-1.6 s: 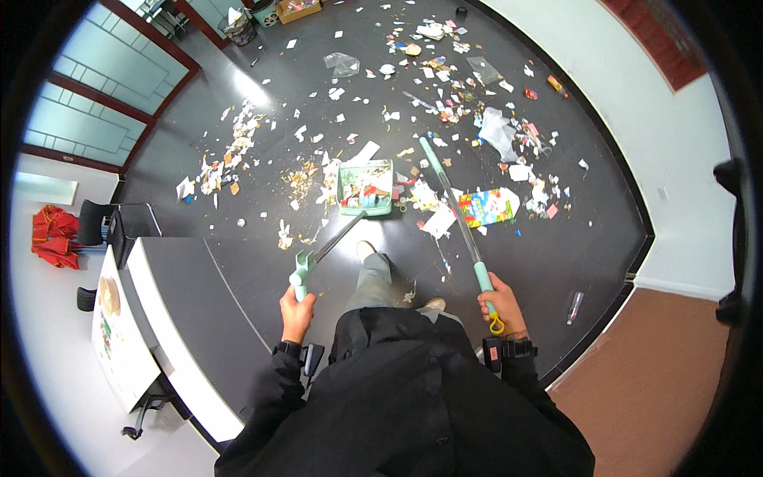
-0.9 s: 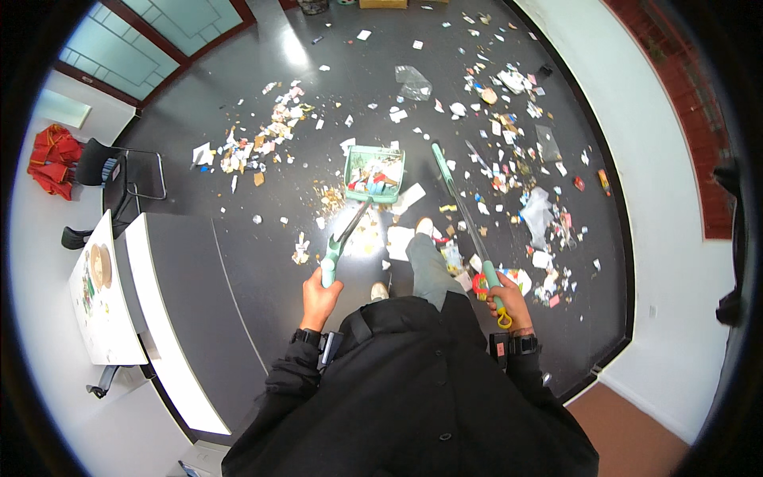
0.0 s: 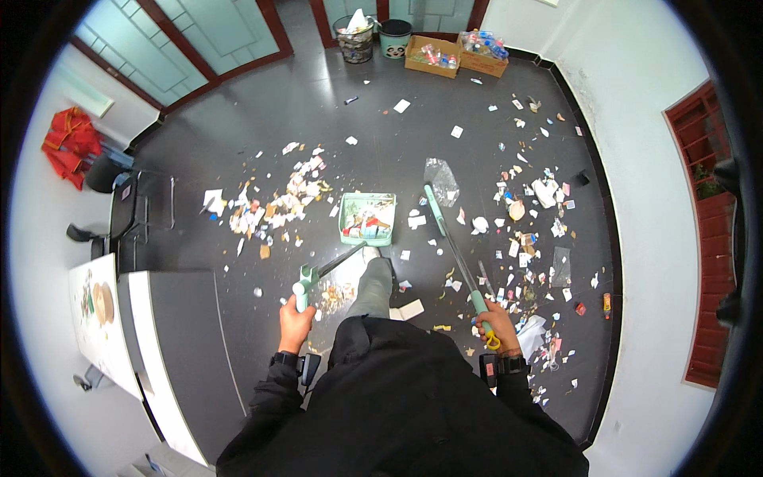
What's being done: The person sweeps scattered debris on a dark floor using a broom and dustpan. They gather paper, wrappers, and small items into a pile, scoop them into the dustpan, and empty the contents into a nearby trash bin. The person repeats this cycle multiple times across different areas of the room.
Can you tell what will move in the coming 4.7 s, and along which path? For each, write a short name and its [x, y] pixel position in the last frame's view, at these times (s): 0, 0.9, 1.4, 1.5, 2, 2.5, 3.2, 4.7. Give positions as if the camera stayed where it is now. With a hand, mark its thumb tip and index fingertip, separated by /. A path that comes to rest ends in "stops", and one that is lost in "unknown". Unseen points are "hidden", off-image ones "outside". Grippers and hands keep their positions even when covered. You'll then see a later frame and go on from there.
mint green long-handled dustpan: [365, 227] [338, 50] outside outside outside outside outside outside
mint green broom with yellow loop: [454, 250] [426, 80] [419, 41] [417, 37] [410, 23] [412, 15] [412, 17] [419, 16]
bunch of wrappers and mixed trash: [368, 221] [343, 126] [335, 75] [334, 62] [328, 25] [336, 25] [347, 26] hidden
left hand: [310, 309]/[309, 305] [301, 73]/[299, 72] [312, 10]/[309, 9] [310, 3]/[308, 2] outside outside outside outside
right hand: [479, 317]/[476, 307] [456, 109]/[453, 110] [443, 60]/[441, 63] [440, 53]/[439, 56] [427, 29]/[429, 35] [428, 24]/[428, 28] [426, 26]/[425, 31] [433, 25]/[433, 27]

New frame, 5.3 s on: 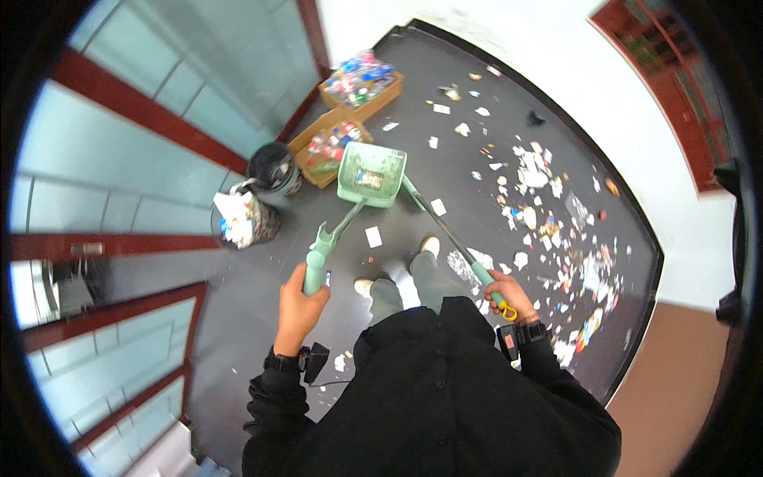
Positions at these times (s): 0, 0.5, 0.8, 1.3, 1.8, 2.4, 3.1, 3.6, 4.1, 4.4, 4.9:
mint green long-handled dustpan: [368, 184] [517, 233] [569, 256] [616, 285] [623, 316] [601, 382] [591, 412] [574, 422] [558, 425] [559, 414] [566, 381]
mint green broom with yellow loop: [448, 233] [538, 278] [565, 310] [577, 344] [581, 370] [542, 419] [532, 452] [518, 468] [501, 459] [499, 447] [513, 416]
pile of crumbs and paper scraps: hidden [499, 383] [499, 383] [499, 383] [499, 383] [499, 383] [499, 383] [499, 383] [499, 383] [499, 383] [520, 385]
left hand: [322, 289]/[315, 271] [454, 281]/[455, 263] [524, 269]/[525, 256] [598, 267]/[598, 258] [622, 285]/[623, 283] [617, 350]/[618, 350] [604, 390]/[605, 389] [587, 406]/[588, 403] [582, 403]/[583, 400] [578, 390]/[578, 388] [566, 363]/[568, 362]
right hand: [486, 289]/[485, 271] [531, 329]/[529, 325] [547, 344]/[546, 343] [557, 368]/[554, 363] [569, 365]/[558, 370] [538, 404]/[532, 404] [529, 443]/[526, 442] [512, 462]/[510, 461] [487, 455]/[486, 454] [483, 442]/[479, 441] [490, 415]/[487, 414]

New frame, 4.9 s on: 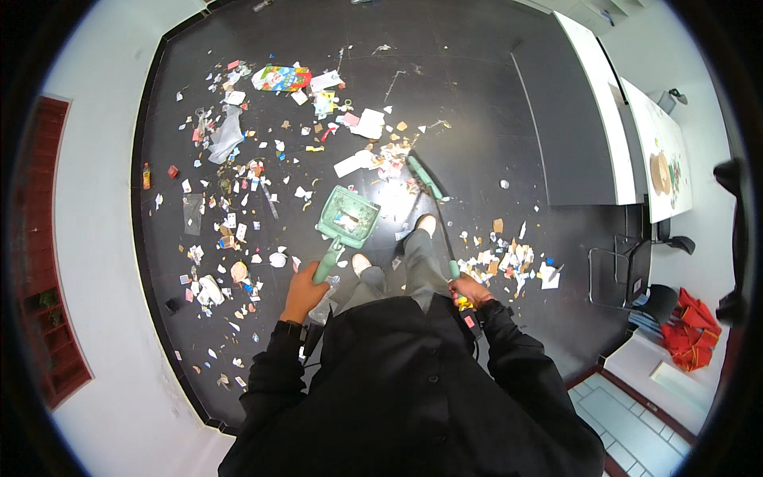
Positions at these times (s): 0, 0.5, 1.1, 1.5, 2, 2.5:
mint green long-handled dustpan: [346, 222] [355, 230] [373, 201] [371, 201] [357, 218] [352, 228]
mint green broom with yellow loop: [440, 221] [448, 212] [481, 140] [462, 164] [418, 225] [405, 254]
pile of crumbs and paper scraps: [397, 171] [389, 174] [395, 156] [395, 156] [365, 183] [354, 219]
long white paper strip: [352, 163] [352, 163] [352, 163] [352, 163] [352, 163] [330, 172]
left hand: [325, 283]/[321, 265] [334, 278]/[332, 263] [362, 270]/[358, 254] [361, 253]/[358, 237] [352, 253]/[351, 235] [352, 264]/[352, 250]
right hand: [449, 288]/[450, 284] [485, 285]/[486, 280] [490, 182]/[491, 182] [491, 229]/[490, 223] [460, 298]/[461, 287] [453, 324]/[450, 314]

